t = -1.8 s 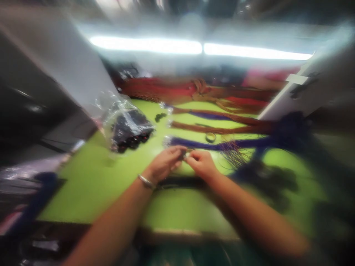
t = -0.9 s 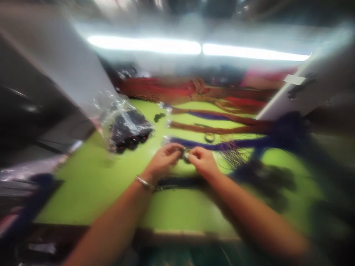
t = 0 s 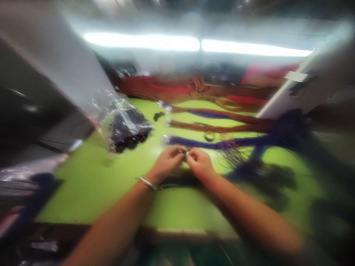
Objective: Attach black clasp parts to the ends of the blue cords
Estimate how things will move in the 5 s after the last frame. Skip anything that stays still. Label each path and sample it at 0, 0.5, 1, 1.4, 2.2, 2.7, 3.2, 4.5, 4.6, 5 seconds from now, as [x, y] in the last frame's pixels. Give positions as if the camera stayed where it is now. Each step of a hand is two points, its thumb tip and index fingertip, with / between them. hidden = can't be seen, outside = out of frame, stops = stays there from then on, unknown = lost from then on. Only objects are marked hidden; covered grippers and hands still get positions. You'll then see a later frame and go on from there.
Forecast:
black clasp part: [184, 154] [184, 153] [174, 158] [172, 153] [174, 149] [168, 151] [180, 153] [184, 153] [185, 153] [180, 151]
thin blue cord: hidden hidden hidden [231, 142] [216, 145] [220, 147] [222, 158] hidden hidden hidden
left hand: [186, 155]/[186, 151] [186, 154]/[187, 151] [176, 162]/[179, 161] [176, 158]/[178, 156] [182, 153]/[182, 141] [173, 154]/[174, 151] [180, 154]/[182, 148] [185, 156]/[184, 151] [186, 157]/[185, 153] [183, 151]/[183, 148]
right hand: [188, 157]/[189, 160] [188, 158]/[188, 161] [199, 140]/[199, 142] [200, 137]/[199, 139] [179, 145]/[175, 148] [185, 144]/[184, 147] [187, 156]/[186, 159] [189, 157]/[188, 162] [189, 158]/[190, 163] [195, 146]/[190, 146]

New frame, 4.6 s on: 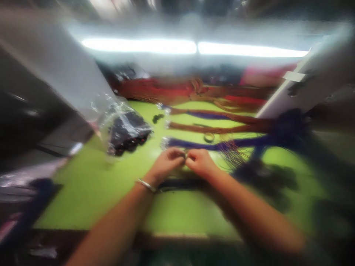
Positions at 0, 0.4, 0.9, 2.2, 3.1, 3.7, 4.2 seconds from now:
right hand: [189, 160]/[189, 165] [194, 147]/[189, 147] [192, 131]/[194, 132] [193, 153]/[190, 155] [192, 156]/[190, 160] [193, 155]/[191, 158] [192, 158]/[192, 164]

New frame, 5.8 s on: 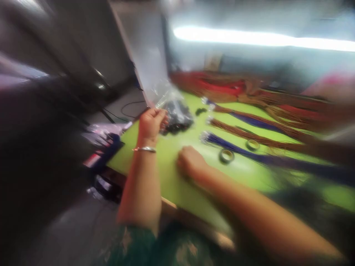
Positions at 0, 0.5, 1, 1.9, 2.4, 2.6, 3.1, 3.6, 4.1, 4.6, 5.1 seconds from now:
black clasp part: hidden hidden [179, 132] [224, 151] [228, 154] [228, 155] [230, 155] [229, 155] [227, 154] stops
left hand: [165, 110]/[165, 113] [175, 129]/[176, 130] [183, 137]/[182, 132] [226, 156]/[226, 150] [230, 155]/[230, 150] [230, 154]/[232, 150] [231, 157]/[233, 152] [231, 155]/[231, 150] [231, 158]/[229, 153] [232, 159]/[230, 155] [229, 160]/[228, 158]
right hand: [182, 163]/[181, 165] [209, 135]/[208, 139] [228, 162]/[226, 166] [237, 160]/[234, 161] [234, 161]/[232, 163] [236, 161]/[233, 165] [234, 164]/[232, 166] [234, 161]/[233, 164] [232, 162]/[231, 167] [229, 164]/[229, 170] [227, 164]/[227, 171]

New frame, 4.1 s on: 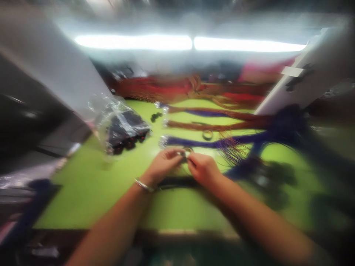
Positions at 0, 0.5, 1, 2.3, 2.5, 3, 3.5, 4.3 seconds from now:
black clasp part: [183, 154] [182, 155] [182, 158] [166, 148] [168, 146] [170, 148] [172, 150] [174, 151]
thin blue cord: hidden hidden hidden [217, 141] [214, 145] [215, 154] stops
left hand: [185, 157]/[185, 153] [186, 158]/[186, 154] [183, 160]/[185, 157] [168, 153]/[172, 148] [168, 151]/[170, 146] [169, 149]/[172, 143] [171, 151]/[173, 145] [174, 151]/[175, 145]
right hand: [190, 160]/[190, 165] [188, 163]/[189, 168] [185, 164]/[187, 171] [181, 138]/[179, 141] [172, 144]/[170, 147] [182, 150]/[180, 154] [183, 152]/[184, 156] [184, 150]/[181, 153]

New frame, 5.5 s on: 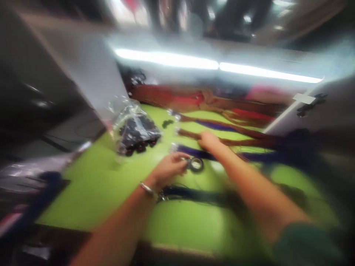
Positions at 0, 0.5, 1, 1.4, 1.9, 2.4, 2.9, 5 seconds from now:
black clasp part: [187, 160] [185, 158] [184, 159] [186, 158] [190, 160] [193, 161] [194, 160] [170, 149]
left hand: [191, 162]/[191, 158] [188, 159]/[187, 156] [187, 159]/[187, 156] [188, 160]/[187, 152] [189, 161]/[189, 155] [191, 162]/[192, 157] [192, 163]/[192, 158] [171, 147]/[171, 145]
right hand: [201, 140]/[200, 140] [191, 134]/[192, 135] [196, 125]/[193, 129] [199, 158]/[197, 162] [199, 160]/[197, 165] [200, 162]/[199, 167] [200, 162]/[203, 167] [274, 160]/[265, 155]

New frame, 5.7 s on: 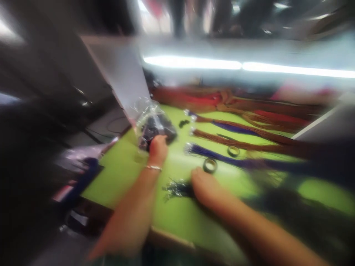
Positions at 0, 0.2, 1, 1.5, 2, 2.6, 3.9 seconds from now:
black clasp part: hidden hidden hidden [189, 153] [198, 160] [199, 160] [195, 168]
left hand: [166, 141]/[170, 138] [170, 143]/[172, 134] [170, 146]/[170, 142] [190, 155]/[188, 152] [199, 162]/[198, 155] [199, 162]/[201, 155] [194, 173]/[196, 170]
right hand: [198, 181]/[195, 181] [199, 173]/[197, 175] [199, 174]/[196, 177] [206, 162]/[207, 168] [204, 166]/[204, 172] [206, 166]/[205, 171] [210, 157]/[208, 158]

